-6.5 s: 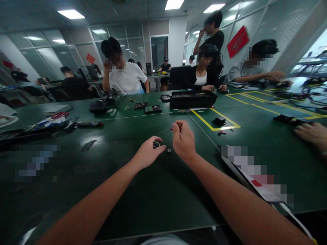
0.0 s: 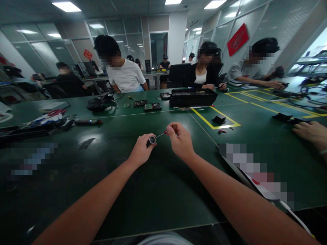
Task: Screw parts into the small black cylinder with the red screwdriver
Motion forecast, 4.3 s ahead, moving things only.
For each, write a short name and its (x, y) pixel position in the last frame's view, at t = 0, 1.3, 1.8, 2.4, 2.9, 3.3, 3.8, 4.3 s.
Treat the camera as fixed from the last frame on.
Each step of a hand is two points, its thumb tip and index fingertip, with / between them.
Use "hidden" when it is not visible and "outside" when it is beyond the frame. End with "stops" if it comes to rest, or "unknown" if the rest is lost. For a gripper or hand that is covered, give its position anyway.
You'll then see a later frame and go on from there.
small black cylinder with silver rim: (152, 140) (153, 141) (153, 141) (155, 140) (156, 142) (157, 142) (152, 139) (158, 138)
small red screwdriver: (166, 132) (165, 135) (166, 135) (175, 130) (169, 132) (171, 131) (174, 127) (175, 126)
left hand: (154, 143)/(156, 137) (156, 144)/(157, 137) (156, 144)/(157, 137) (157, 143)/(158, 135) (157, 145)/(160, 136) (159, 145)/(160, 136) (156, 141)/(156, 135) (163, 141)/(162, 136)
right hand: (168, 127)/(166, 130) (167, 128)/(162, 128) (168, 127)/(165, 128) (180, 122)/(176, 127) (172, 125)/(169, 129) (173, 124)/(171, 128) (178, 121)/(176, 124) (180, 121)/(177, 123)

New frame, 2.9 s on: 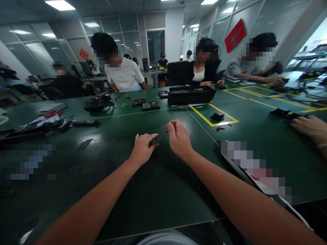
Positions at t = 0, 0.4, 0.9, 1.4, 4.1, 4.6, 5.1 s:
small black cylinder with silver rim: (154, 141) (156, 141) (150, 138) (157, 137) hidden hidden (37, 164)
small red screwdriver: (167, 131) (169, 130) (172, 125) (173, 125) (168, 130) stops
left hand: (156, 144)/(158, 135) (157, 144)/(159, 135) (155, 140)/(154, 134) (162, 140)/(160, 135) unknown
right hand: (169, 124)/(167, 128) (171, 122)/(169, 126) (176, 119)/(174, 122) (178, 119)/(175, 121) (169, 124)/(167, 127) stops

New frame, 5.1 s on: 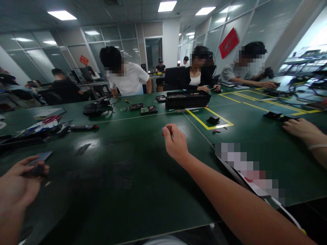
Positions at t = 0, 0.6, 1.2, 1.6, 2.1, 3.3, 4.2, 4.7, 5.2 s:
small black cylinder with silver rim: (35, 170) (138, 142) (142, 146) stops
small red screwdriver: (163, 134) (166, 131) (156, 139) stops
left hand: (41, 163)/(41, 159) (140, 146)/(141, 137) (144, 150)/(147, 141) (145, 150)/(148, 141) (145, 150)/(147, 141) (143, 149)/(145, 141) (145, 151)/(148, 142) stops
right hand: (164, 129)/(162, 132) (161, 133)/(159, 127) (158, 135)/(157, 135) (157, 135)/(156, 135) (155, 135)/(164, 147) (156, 139)/(153, 135) (157, 136)/(155, 135) (156, 139)/(154, 134) (157, 138)/(157, 133)

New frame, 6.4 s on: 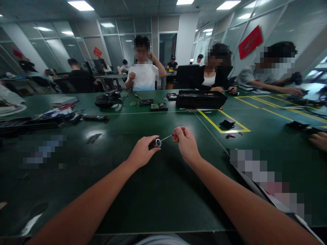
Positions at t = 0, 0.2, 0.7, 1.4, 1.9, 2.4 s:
right hand: (176, 127)/(173, 131) (172, 128)/(171, 134) (172, 127)/(172, 133) (170, 132)/(169, 133) (172, 130)/(169, 135) (183, 124)/(180, 131)

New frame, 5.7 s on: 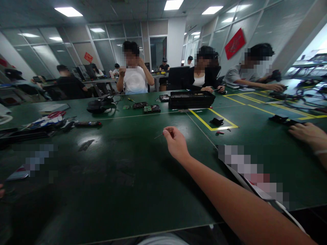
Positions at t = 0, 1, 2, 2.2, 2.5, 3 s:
small black cylinder with silver rim: hidden (33, 169) (147, 145) stops
small red screwdriver: (163, 133) (163, 134) (160, 137) stops
right hand: (165, 130)/(163, 131) (164, 130)/(162, 132) (162, 132)/(159, 135) (161, 133)/(159, 134) (162, 133)/(161, 132) (160, 132)/(166, 144)

